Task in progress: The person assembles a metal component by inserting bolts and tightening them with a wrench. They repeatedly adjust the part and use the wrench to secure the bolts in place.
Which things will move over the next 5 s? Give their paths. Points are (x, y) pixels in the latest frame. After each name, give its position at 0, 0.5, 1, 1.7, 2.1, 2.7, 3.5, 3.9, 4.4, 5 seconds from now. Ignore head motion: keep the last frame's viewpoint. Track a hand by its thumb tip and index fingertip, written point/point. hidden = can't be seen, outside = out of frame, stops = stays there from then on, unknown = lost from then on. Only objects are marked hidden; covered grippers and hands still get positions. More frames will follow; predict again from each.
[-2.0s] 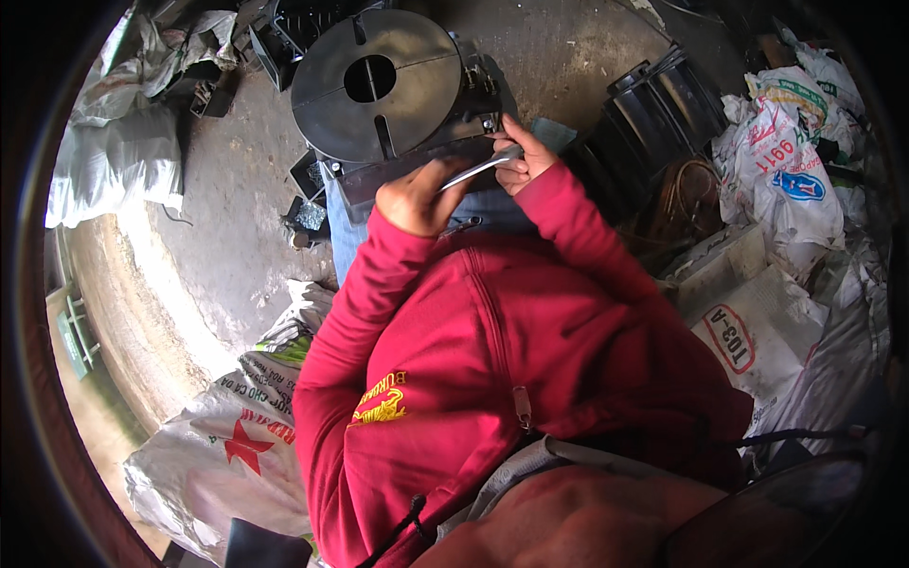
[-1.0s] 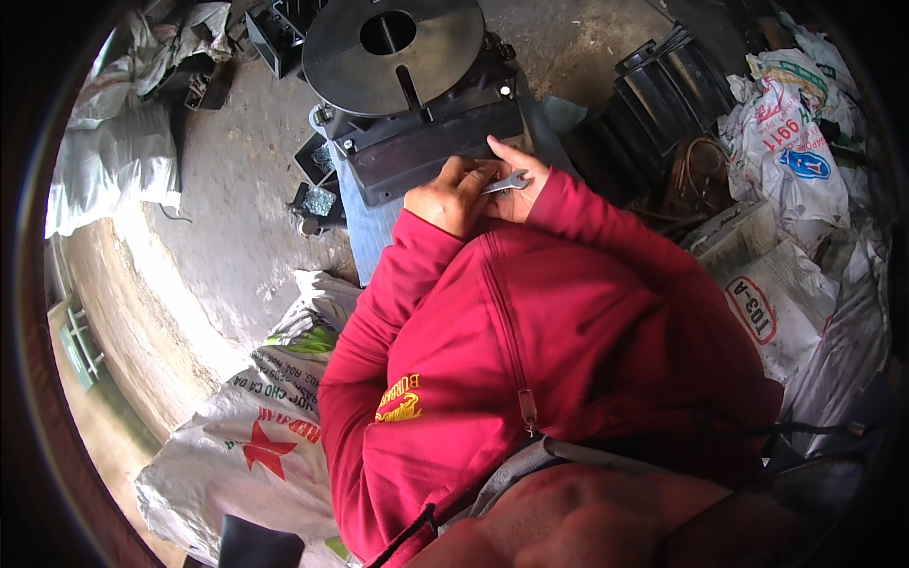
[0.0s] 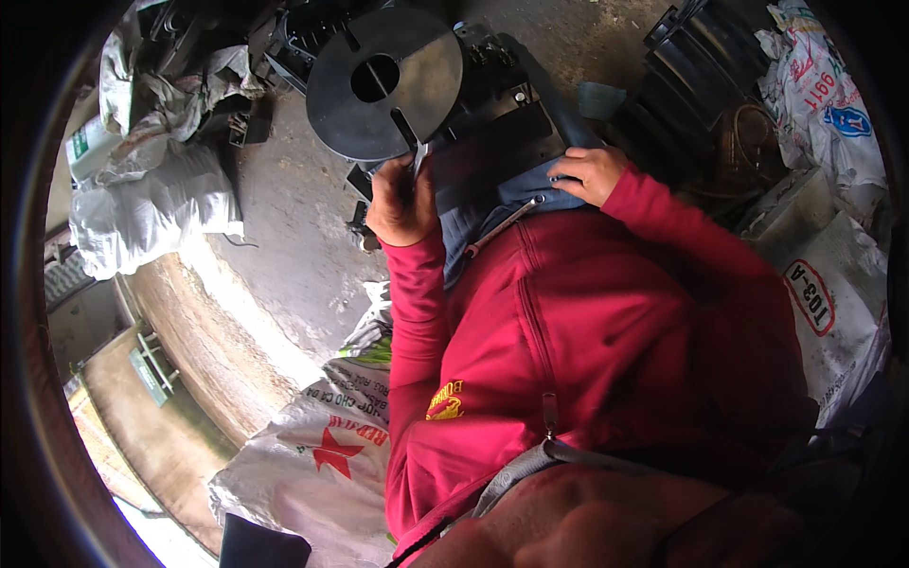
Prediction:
silver open-end wrench: (418, 163) (446, 136) (440, 134) (445, 215) (423, 157) hidden hidden hidden (445, 153) hidden
small silver hex bolt: (554, 179) hidden hidden (448, 133) (448, 135) (447, 135) hidden hidden hidden hidden
left hand: (428, 164)/(404, 156) (436, 148)/(429, 133) (438, 144)/(433, 128) (451, 234)/(441, 206) (427, 199)/(410, 157) (421, 190)/(419, 150) (424, 185)/(414, 143) (417, 193)/(409, 147) (431, 189)/(422, 148) (417, 199)/(403, 159)
right hand: (557, 187)/(554, 175) (510, 148)/(498, 153) (456, 138)/(457, 127) stops

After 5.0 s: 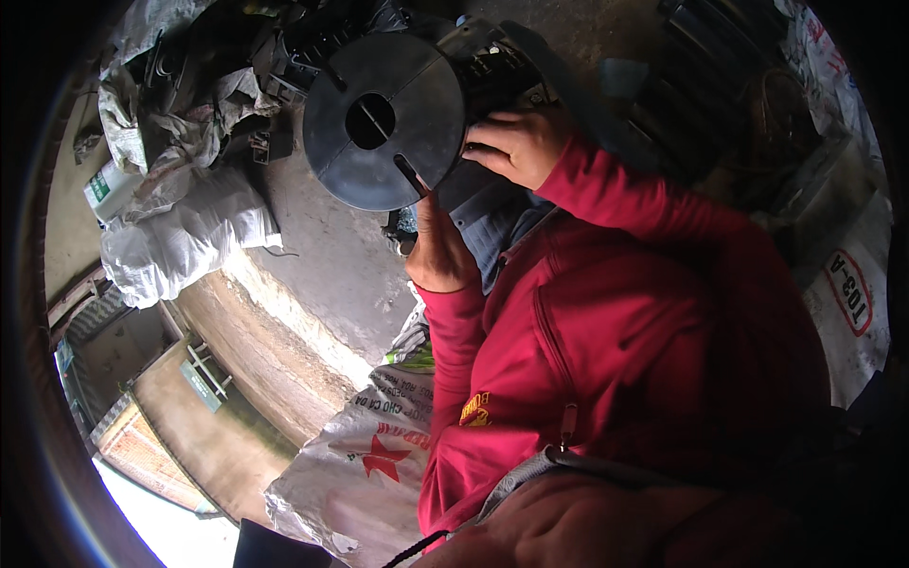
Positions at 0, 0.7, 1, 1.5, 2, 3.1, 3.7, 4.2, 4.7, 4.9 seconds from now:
left hand: (439, 216)/(416, 180) (446, 208)/(422, 169) (444, 212)/(429, 174) (436, 220)/(424, 175) (440, 217)/(421, 184) (444, 205)/(436, 169) (443, 205)/(438, 169) (446, 206)/(438, 168) (440, 209)/(426, 173) (447, 207)/(440, 170)
right hand: (469, 152)/(464, 142) (470, 152)/(468, 142) (493, 155)/(484, 131) (541, 123)/(491, 36) (540, 114)/(490, 40) (541, 119)/(494, 38) (540, 127)/(492, 41) (537, 123)/(490, 38) (542, 117)/(494, 31) (537, 104)/(484, 34)

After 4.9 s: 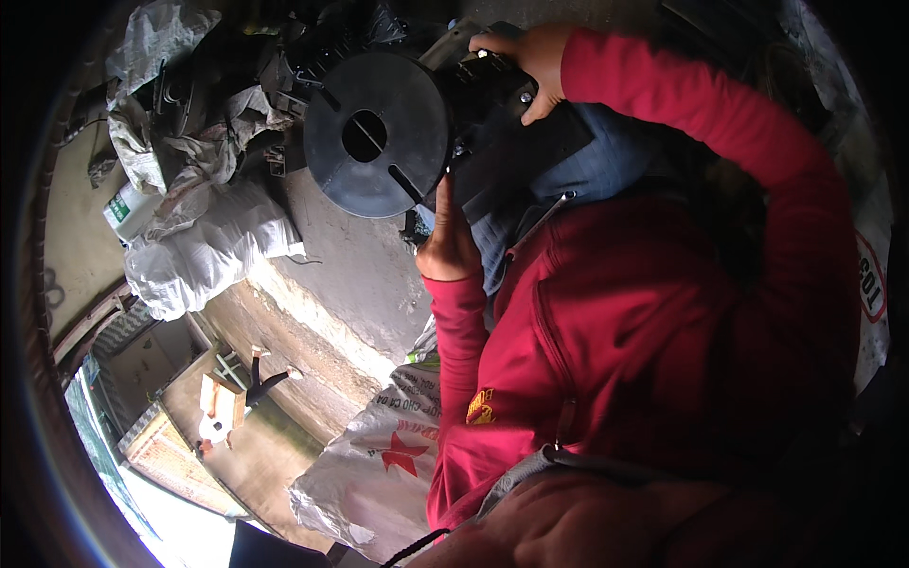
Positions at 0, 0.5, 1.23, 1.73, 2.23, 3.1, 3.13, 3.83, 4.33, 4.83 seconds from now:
black metal assembly with slotted round disc: (443, 129) (443, 128) (448, 120) (449, 123) (445, 129) (445, 127) (442, 115) (444, 116) (455, 104) (442, 113)
silver open-end wrench: (450, 168) (464, 166) (486, 159) (446, 176) (455, 171) (458, 169) (457, 155) (469, 157) (422, 177) (409, 207)
small silver hex bolt: (462, 149) (465, 148) (466, 148) (467, 149) (467, 151) hidden hidden (472, 146) (466, 136) (460, 128)
left hand: (450, 209)/(439, 175) (454, 209)/(446, 176) (470, 170)/(454, 146) (444, 213)/(425, 183) (451, 197)/(443, 164) (445, 200)/(436, 160) (447, 201)/(439, 159) (466, 201)/(459, 164) (437, 202)/(412, 177) (419, 218)/(423, 208)
right hand: (531, 101)/(469, 39) (534, 116)/(476, 40) (533, 105)/(478, 42) (537, 105)/(480, 43) (537, 106)/(476, 44) (537, 112)/(474, 48) (537, 113)/(473, 48) (540, 111)/(483, 40) (544, 106)/(489, 26) (530, 102)/(480, 25)

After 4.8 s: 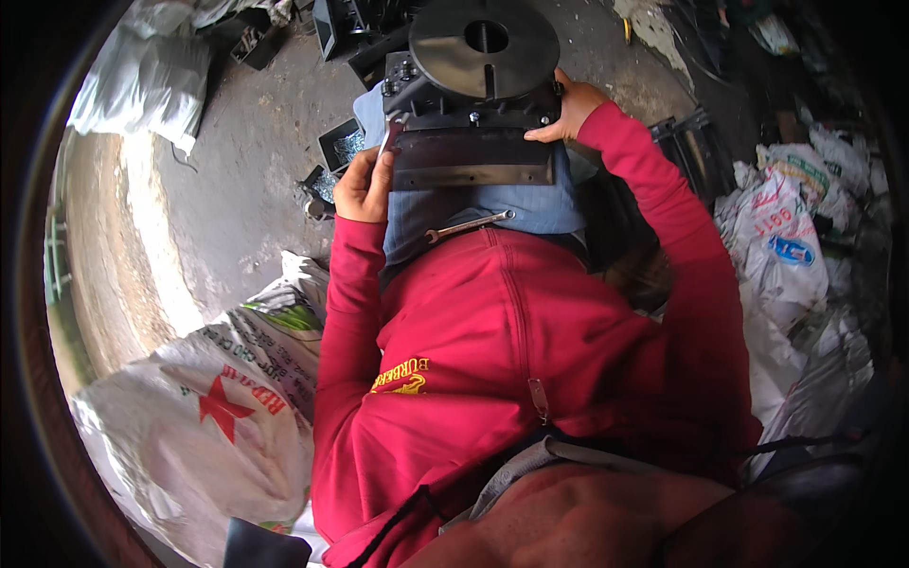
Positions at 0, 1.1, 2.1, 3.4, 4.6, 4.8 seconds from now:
black metal assembly with slotted round disc: (473, 97) (442, 79) (441, 10) (458, 99) stops
silver open-end wrench: (385, 143) (364, 138) (343, 25) (445, 128) (453, 176) (500, 196)
handful of small silver nuts and bolts: hidden hidden hidden hidden (588, 165) (556, 197)
small silver hex bolt: (474, 116) (456, 83) hidden (457, 124) stops
left hand: (388, 158)/(392, 154) (363, 147)/(361, 136) (367, 34)/(381, 38) (417, 179)/(439, 133) (443, 192)/(454, 185) (511, 200)/(516, 180)
right hand: (530, 139)/(541, 68) (514, 110)/(529, 54) (566, 23)/(600, 21) (514, 147)/(529, 76) (581, 133)/(552, 135) (562, 165)/(528, 166)

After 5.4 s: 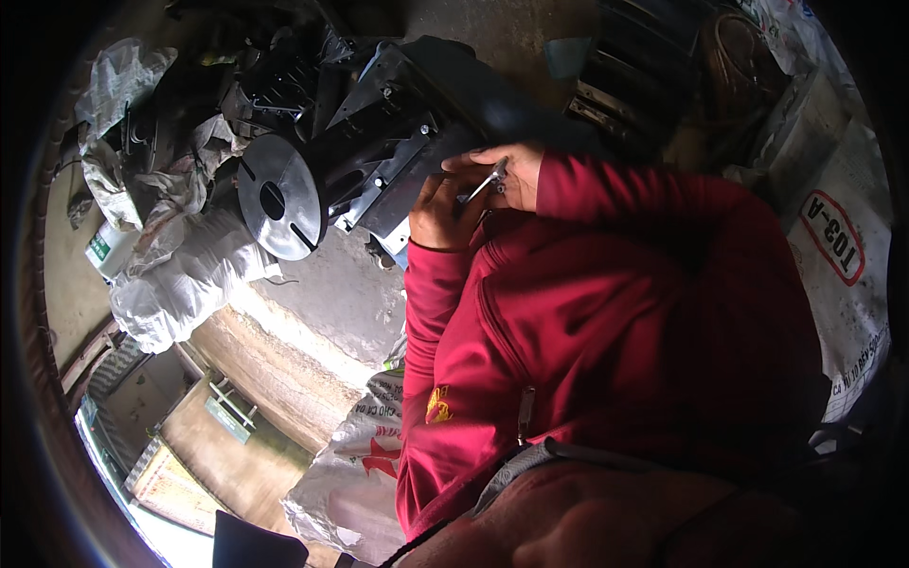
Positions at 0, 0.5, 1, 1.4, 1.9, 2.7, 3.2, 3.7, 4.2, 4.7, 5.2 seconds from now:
black metal assembly with slotted round disc: (348, 168) (348, 168) (354, 158) (357, 156) (350, 153) (361, 148) (363, 154) (365, 153) (359, 163) stops
silver open-end wrench: (483, 185) (449, 164) (389, 188) (405, 184) (425, 149) (456, 127) (459, 126) (465, 126) (474, 124) (469, 118) (466, 113)
left hand: (483, 188)/(474, 175) (457, 179)/(451, 173) (417, 183)/(414, 176) (431, 184)/(429, 174) (425, 149)/(407, 141) (442, 141)/(432, 128) (447, 134)/(432, 138) (450, 134)/(434, 129) (452, 129)/(439, 127) (457, 128)/(441, 120) (462, 126)/(441, 123)
right hand: (472, 157)/(451, 170) (467, 175)/(456, 180) (452, 127)/(456, 141) (456, 122)/(456, 127) (458, 109)/(462, 124) (462, 121)/(484, 133) (466, 114)/(487, 133) (471, 119)/(481, 130) (477, 102)/(474, 115) (476, 98)/(484, 116) (480, 101)/(471, 115)

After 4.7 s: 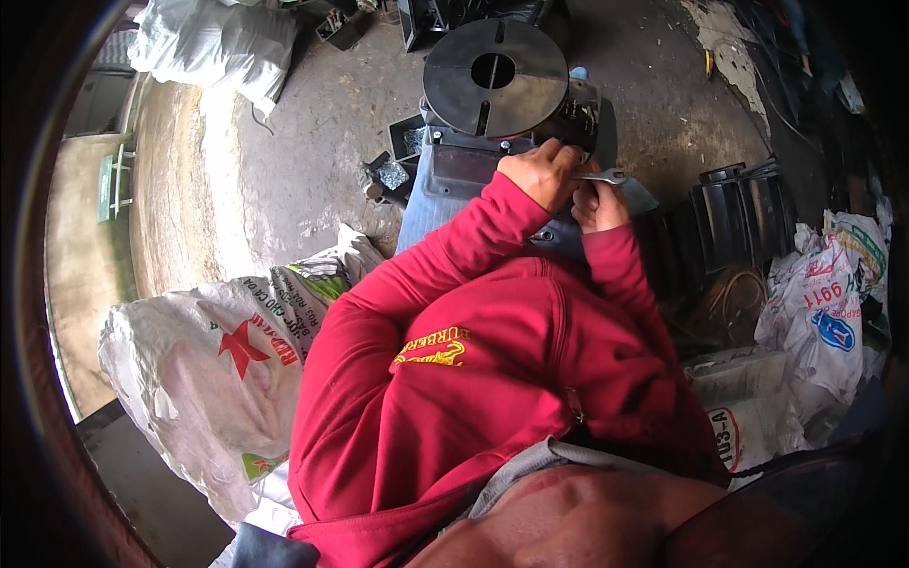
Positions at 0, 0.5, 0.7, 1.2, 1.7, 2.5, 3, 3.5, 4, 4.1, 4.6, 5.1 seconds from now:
silver open-end wrench: (594, 176) (593, 172) (598, 175) (589, 175) (591, 173) (589, 185) (586, 188) (583, 192) (591, 195) (589, 186) (574, 198) (588, 202)
left hand: (579, 172)/(578, 157) (581, 174)/(574, 158) (582, 176)/(584, 158) (569, 177)/(576, 157) (569, 174)/(576, 156) (569, 175)/(568, 160) (573, 168)/(570, 156) (577, 172)/(566, 162) (583, 175)/(577, 162) (582, 167)/(565, 159) (561, 170)/(558, 159) (577, 176)/(572, 168)
right hand: (595, 168)/(589, 182) (596, 172)/(581, 172) (596, 170)/(584, 184) (592, 170)/(582, 187) (589, 170)/(575, 185) (583, 170)/(563, 164) (581, 168)/(561, 174) (583, 166)/(569, 181) (579, 168)/(565, 177) (577, 168)/(560, 173) (573, 161)/(562, 176) (568, 169)/(562, 168)

